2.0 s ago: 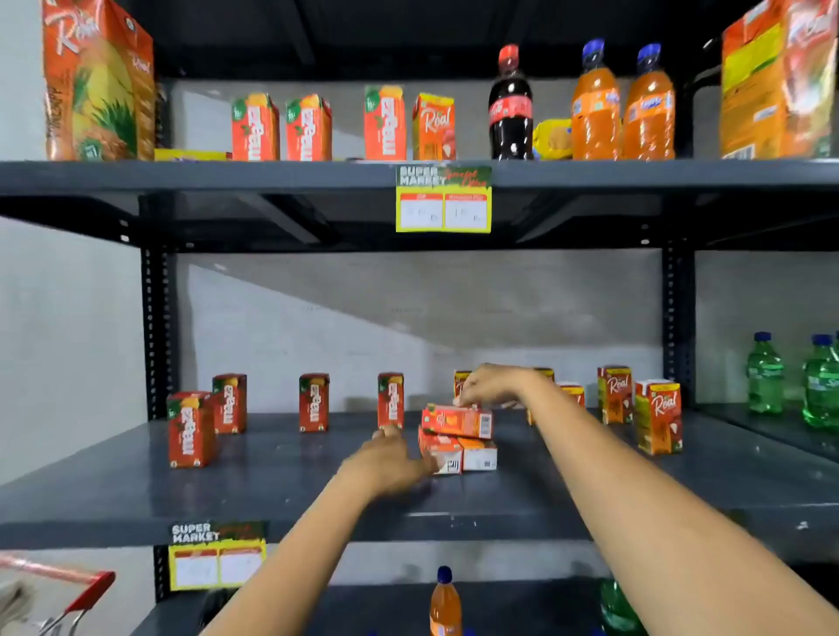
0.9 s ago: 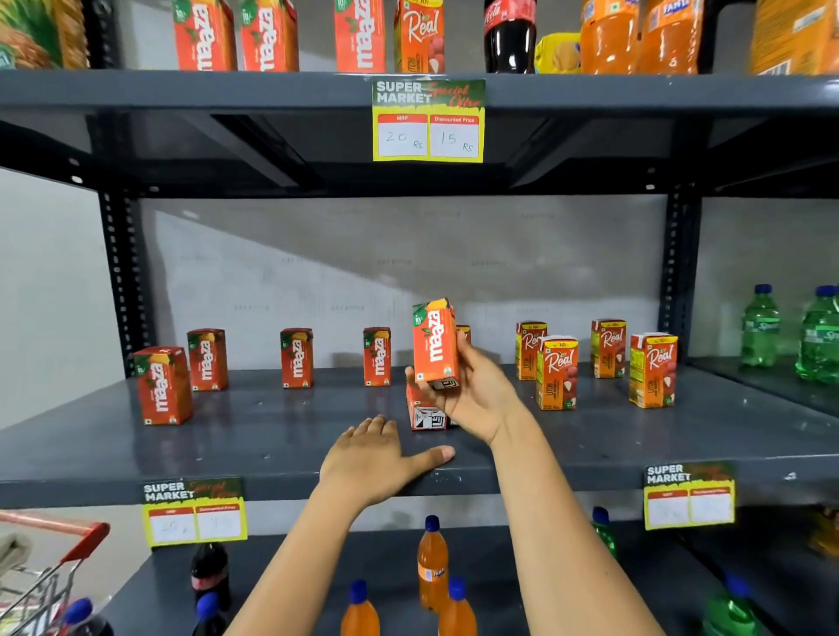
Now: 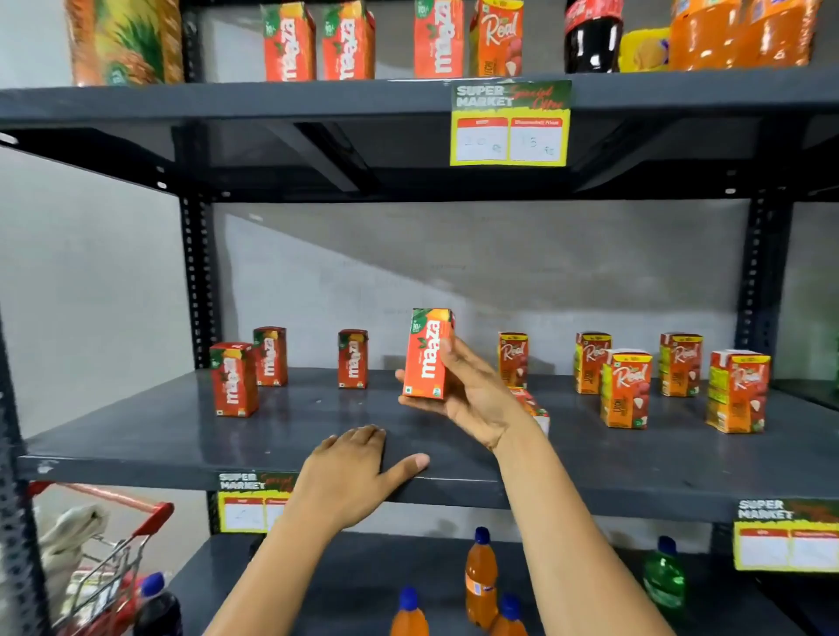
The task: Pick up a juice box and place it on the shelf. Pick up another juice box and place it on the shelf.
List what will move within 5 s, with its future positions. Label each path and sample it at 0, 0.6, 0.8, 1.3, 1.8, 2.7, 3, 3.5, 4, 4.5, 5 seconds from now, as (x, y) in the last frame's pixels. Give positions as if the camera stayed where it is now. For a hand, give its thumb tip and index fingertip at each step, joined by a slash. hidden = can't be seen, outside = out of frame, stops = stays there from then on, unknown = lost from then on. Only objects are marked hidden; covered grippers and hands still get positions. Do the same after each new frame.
red Maaza juice box: (427, 354) (334, 383) stops
red Maaza juice box: (485, 416) (485, 416) (485, 416) (479, 416) (438, 407) (482, 351) (482, 353) (422, 365) (424, 385) stops
orange Real litchi juice box: (532, 410) (532, 410) (532, 410) (532, 410) (532, 410) (532, 410) (532, 410) (532, 410) (532, 410) (514, 410) (529, 341)
left hand: (423, 458)/(387, 434) (382, 455)/(345, 422) (384, 453)/(347, 424) (480, 457)/(434, 423) (479, 459)/(435, 425) (478, 457)/(434, 430) (478, 457)/(434, 428) (477, 456)/(433, 425) (482, 451)/(438, 420) (546, 460)/(497, 421) (556, 465)/(497, 425)
right hand: (439, 348)/(428, 336) (334, 390)/(347, 361) (346, 395)/(354, 368) (466, 388)/(478, 383) (423, 419)/(440, 402) (514, 324)/(461, 334) (510, 329)/(467, 337) (419, 360)/(421, 343) (447, 382)/(460, 366) (474, 413)/(511, 411) (555, 326)/(508, 335)

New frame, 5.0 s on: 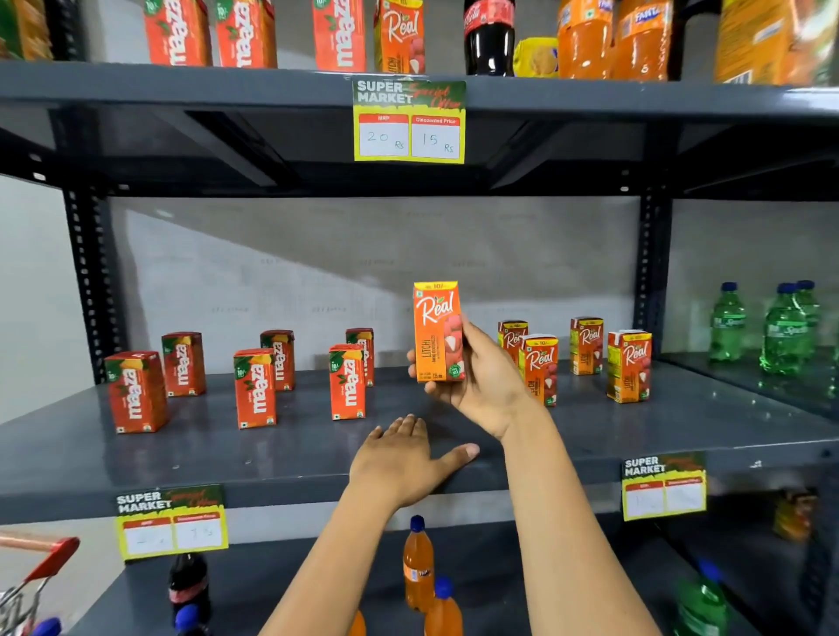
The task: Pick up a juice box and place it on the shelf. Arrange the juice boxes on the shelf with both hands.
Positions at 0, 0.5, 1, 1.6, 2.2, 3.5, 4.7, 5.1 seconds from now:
orange Real litchi juice box: (438, 332) (454, 329) (472, 326) (460, 376) stops
left hand: (471, 448)/(421, 415) (470, 448)/(422, 418) (471, 446)/(421, 416) (470, 445)/(422, 414) (283, 416)/(210, 404) (283, 416)/(235, 408) (477, 403)/(425, 393) (471, 400)/(425, 395)
right hand: (463, 317)/(422, 327) (484, 312)/(416, 325) (474, 332)/(468, 315) (461, 401)/(469, 366) (322, 425)/(376, 391) (334, 415)/(381, 374) (526, 394)/(563, 372) (518, 397)/(558, 370)

